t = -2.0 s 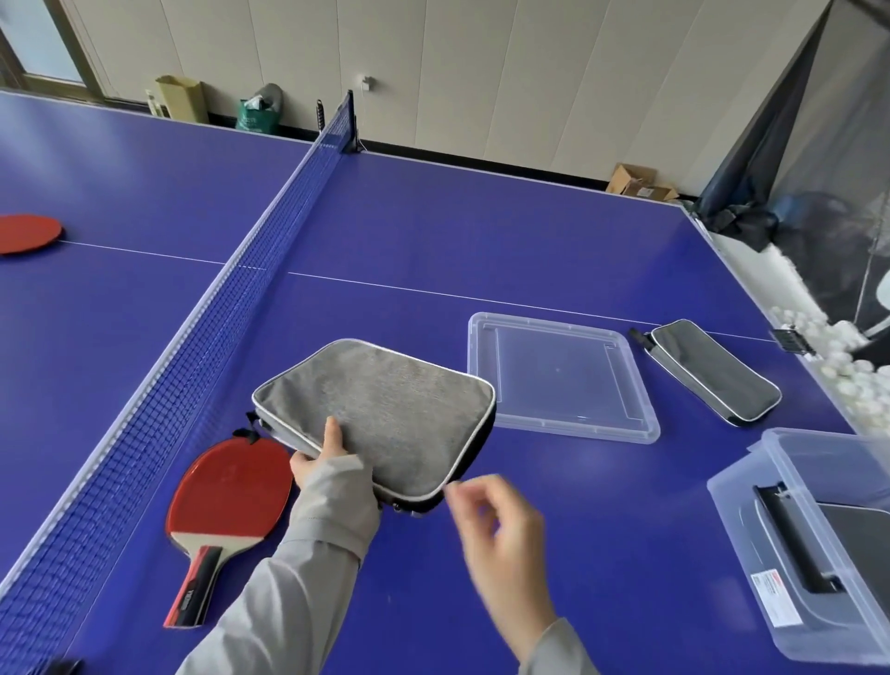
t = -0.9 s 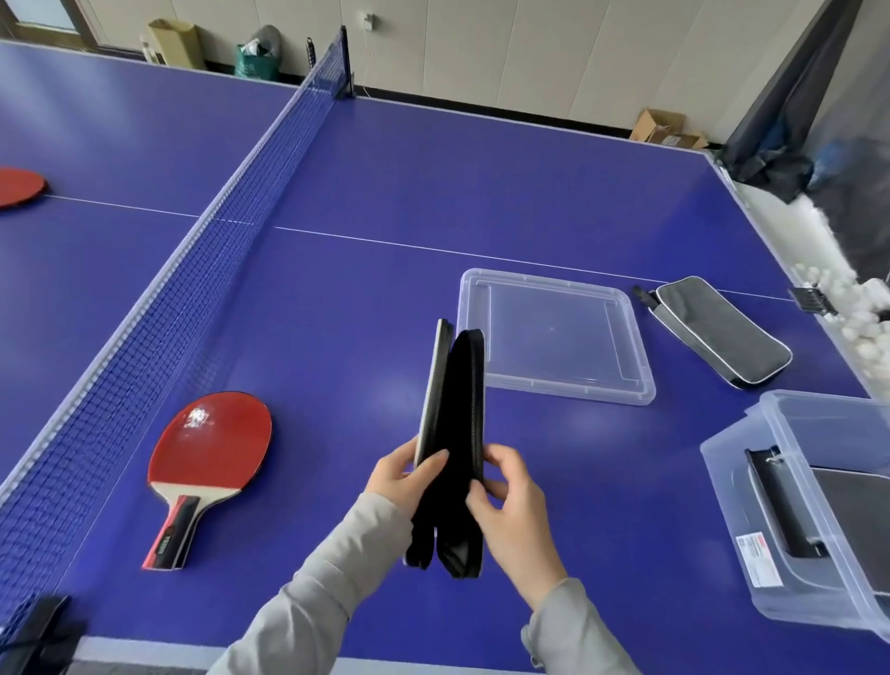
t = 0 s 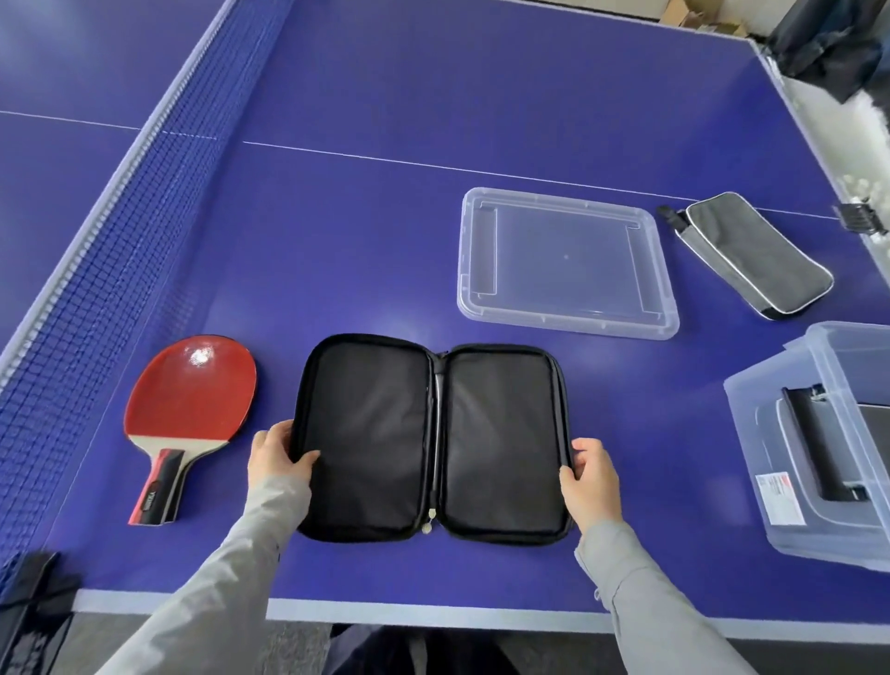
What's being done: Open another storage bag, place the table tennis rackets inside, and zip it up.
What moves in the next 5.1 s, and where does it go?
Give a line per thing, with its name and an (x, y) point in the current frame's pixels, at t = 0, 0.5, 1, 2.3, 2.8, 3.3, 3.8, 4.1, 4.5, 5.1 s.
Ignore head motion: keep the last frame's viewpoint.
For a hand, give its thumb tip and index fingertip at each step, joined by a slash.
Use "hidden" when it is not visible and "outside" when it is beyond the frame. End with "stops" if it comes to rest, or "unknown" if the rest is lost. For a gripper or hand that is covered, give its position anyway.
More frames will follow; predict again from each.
gray zippered racket case: (434, 441) (432, 440) (432, 440) (432, 440) (432, 440) (432, 440) (432, 440) (432, 440) (442, 435) (518, 429)
red racket with short red-black handle: (188, 406) (188, 406) (192, 407) (471, 402) (492, 413) (502, 416) (505, 417) (505, 417) (505, 417) hidden
left hand: (315, 454)/(302, 428) (232, 467)/(164, 451) (189, 476)/(170, 481) (478, 474)/(461, 480) (505, 481)/(484, 483) (512, 483)/(489, 484) (499, 474)/(463, 470) (330, 478)/(280, 481) (331, 504)/(321, 463) (597, 532)/(571, 480)
right hand: (567, 470)/(571, 447) (560, 480)/(576, 463) (553, 483)/(570, 465) (552, 482)/(566, 460) (551, 484)/(563, 461) (552, 482)/(564, 460) (553, 483)/(565, 462) (554, 485)/(566, 465) (552, 485)/(565, 466) (556, 427)/(574, 419)

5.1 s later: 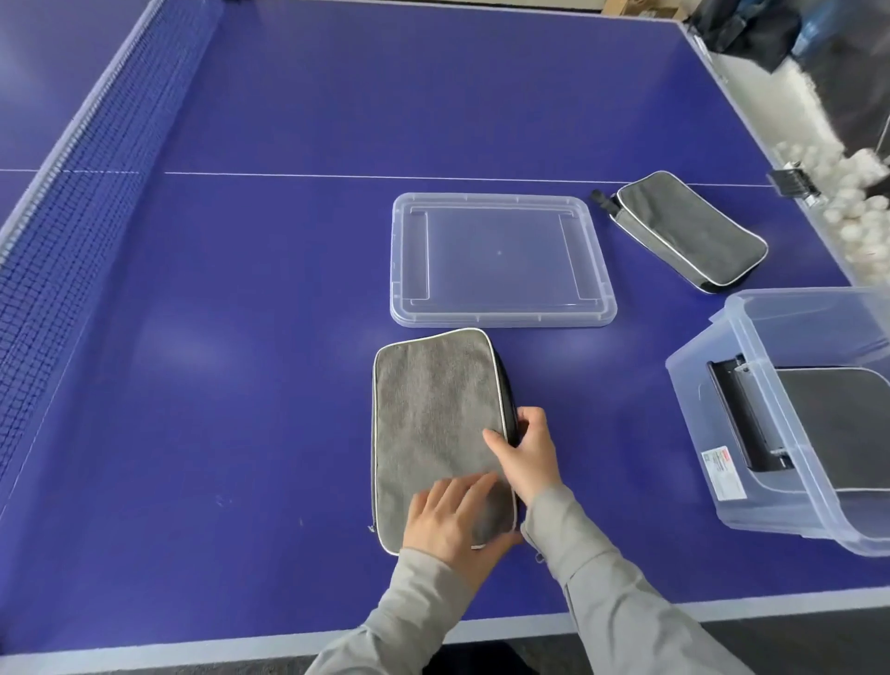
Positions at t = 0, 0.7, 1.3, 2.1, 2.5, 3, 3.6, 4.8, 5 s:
gray zippered racket case: (442, 434) (446, 449) (455, 449) (375, 368) (353, 376) (350, 370) (368, 385) (314, 435) (311, 433)
left hand: (521, 533)/(496, 481) (414, 428)/(392, 429) (433, 431)/(403, 420) (348, 372)/(325, 416) (330, 379)/(301, 423) (318, 371)/(292, 398) (321, 385)/(289, 354) (315, 434)/(312, 355) (317, 426)/(315, 348)
right hand: (485, 428)/(505, 417) (511, 441)/(509, 411) (523, 434)/(520, 404) (434, 454)/(454, 455) (439, 460)/(445, 474) (476, 449)/(484, 459) (493, 376)/(494, 378) (432, 328)/(429, 330) (409, 328)/(402, 330)

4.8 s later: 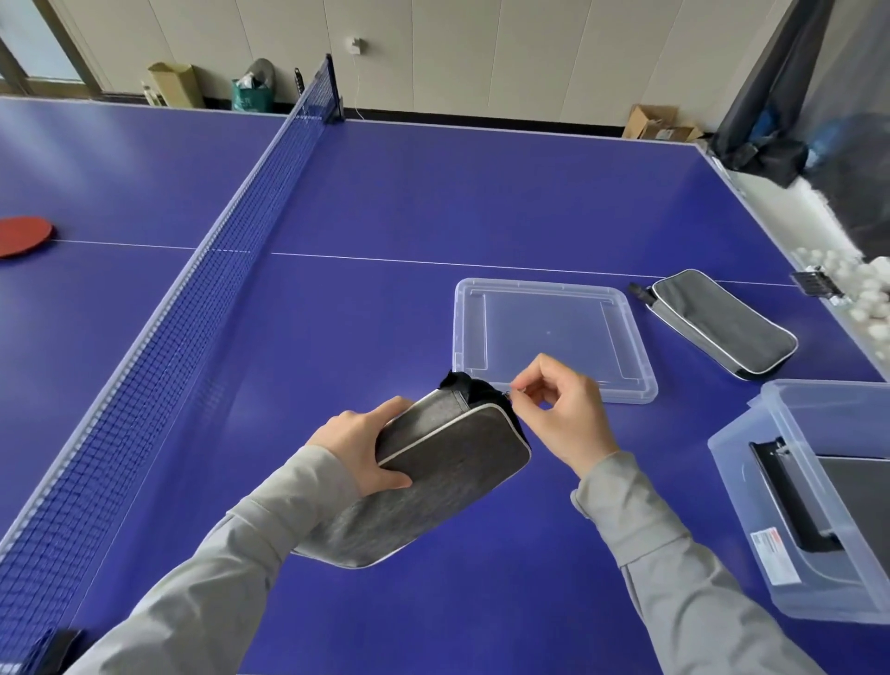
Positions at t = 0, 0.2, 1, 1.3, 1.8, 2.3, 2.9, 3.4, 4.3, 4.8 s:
gray zippered racket case: (417, 476) (419, 473) (399, 417) (399, 403) (442, 414) (497, 450) (657, 512) outside outside (809, 502)
left hand: (414, 477)/(415, 410) (417, 470)/(419, 404) (369, 415)/(334, 403) (364, 411)/(341, 405) (325, 412)/(340, 411) (394, 429)/(401, 385) (596, 522)/(571, 448) outside/(860, 559) outside/(867, 439) (841, 518)/(781, 484)
right hand: (517, 394)/(518, 396) (503, 393)/(500, 394) (476, 437)/(502, 413) (450, 445)/(490, 425) (504, 453)/(534, 427) (592, 476)/(621, 442) outside outside outside outside

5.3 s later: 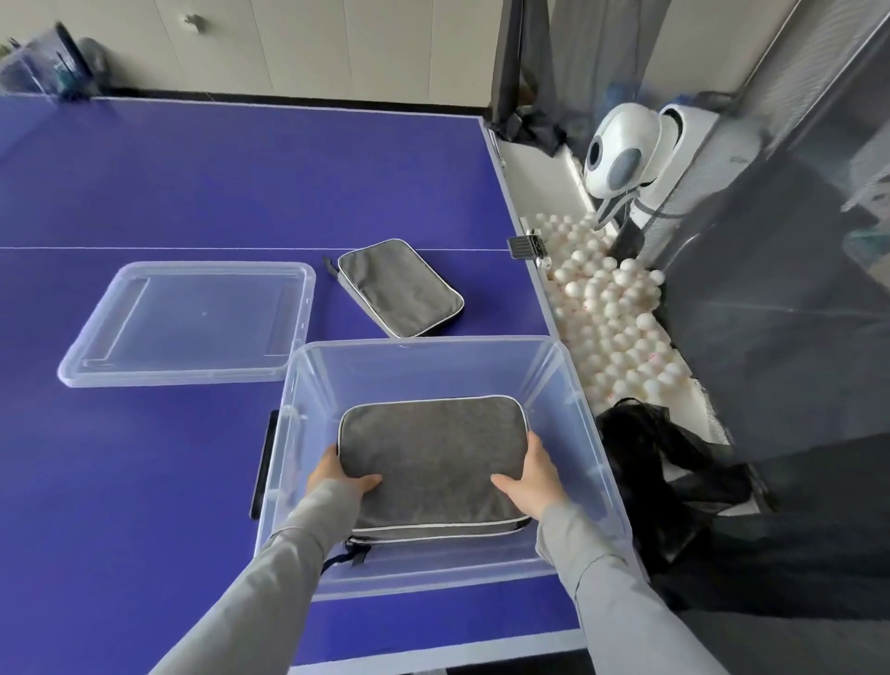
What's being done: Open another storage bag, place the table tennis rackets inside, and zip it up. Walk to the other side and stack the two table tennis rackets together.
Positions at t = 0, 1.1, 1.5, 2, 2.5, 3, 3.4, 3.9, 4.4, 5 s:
gray zippered racket case: (434, 463) (454, 419) (454, 419) hidden hidden hidden hidden hidden hidden hidden
left hand: (379, 479)/(351, 453) (40, 590)/outside outside outside outside outside unknown
right hand: (492, 477)/(520, 436) (149, 486)/(154, 436) outside outside outside outside outside outside outside outside

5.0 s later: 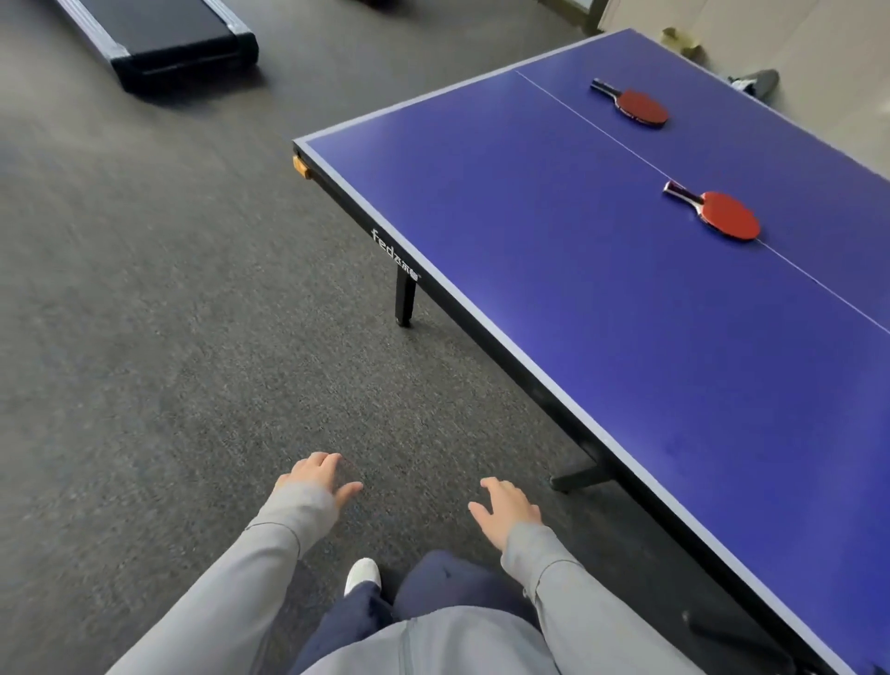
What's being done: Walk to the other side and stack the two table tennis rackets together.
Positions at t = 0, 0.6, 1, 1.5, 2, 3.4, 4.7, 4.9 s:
left hand: (361, 478)/(338, 452) (301, 331)/(281, 321) (264, 273)/(249, 274) (170, 186)/(161, 192) (171, 109)/(164, 115) (428, 29)/(439, 33) (591, 84)/(602, 86) (601, 100)/(607, 99)
right hand: (471, 500)/(482, 482) (381, 333)/(390, 330) (333, 268)/(344, 269) (241, 177)/(257, 182) (244, 127)/(257, 137) (447, 41)/(460, 52) (579, 120)/(584, 135) (617, 141)/(622, 157)

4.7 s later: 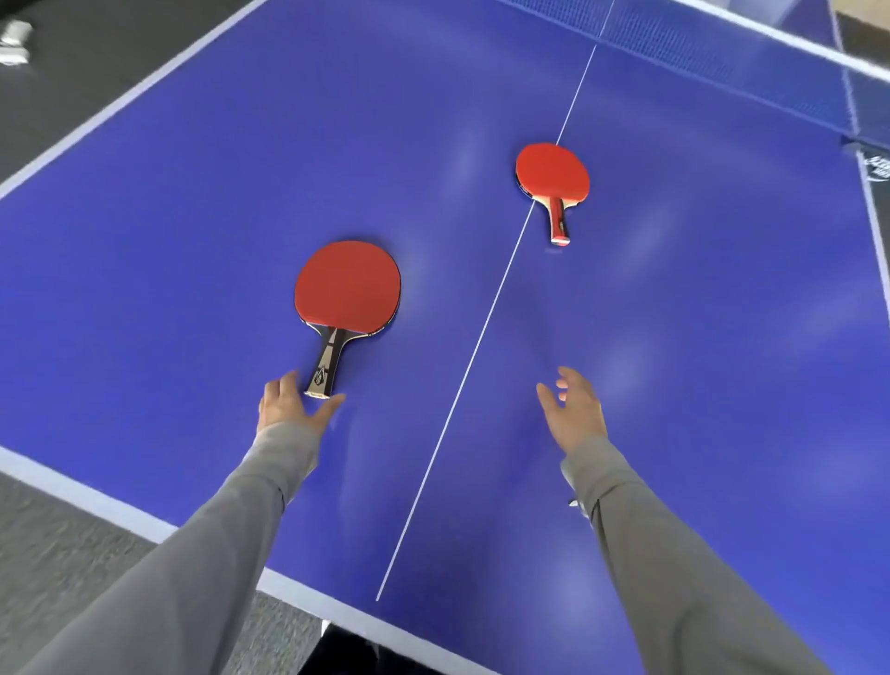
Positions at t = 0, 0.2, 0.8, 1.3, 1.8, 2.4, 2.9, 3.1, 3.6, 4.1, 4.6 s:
bright red racket with red-black handle: (553, 180) (553, 180) (551, 179) (539, 203) (459, 363) (362, 388) (360, 393) (360, 393) (347, 396) (374, 452) (553, 555)
dark red racket with black handle: (345, 298) (345, 298) (350, 289) (351, 287) (354, 377) (318, 404) (303, 404) (300, 402) (282, 415) (303, 476) (487, 561)
left hand: (340, 395)/(295, 372) (356, 366)/(316, 357) (338, 360)/(320, 360) (337, 362)/(335, 354) (371, 467)/(358, 456) (340, 482)/(360, 475) (367, 458)/(365, 481) (373, 458)/(369, 478) (341, 460)/(338, 487) (355, 531)/(349, 559) (504, 636)/(493, 666)
right hand: (542, 387)/(558, 369) (550, 314)/(567, 303) (548, 234)/(570, 233) (535, 255)/(549, 257) (444, 459)/(458, 461) (352, 489)/(373, 483) (349, 495)/(374, 492) (339, 515)/(375, 488) (418, 572)/(448, 528) (488, 650)/(523, 609) outside

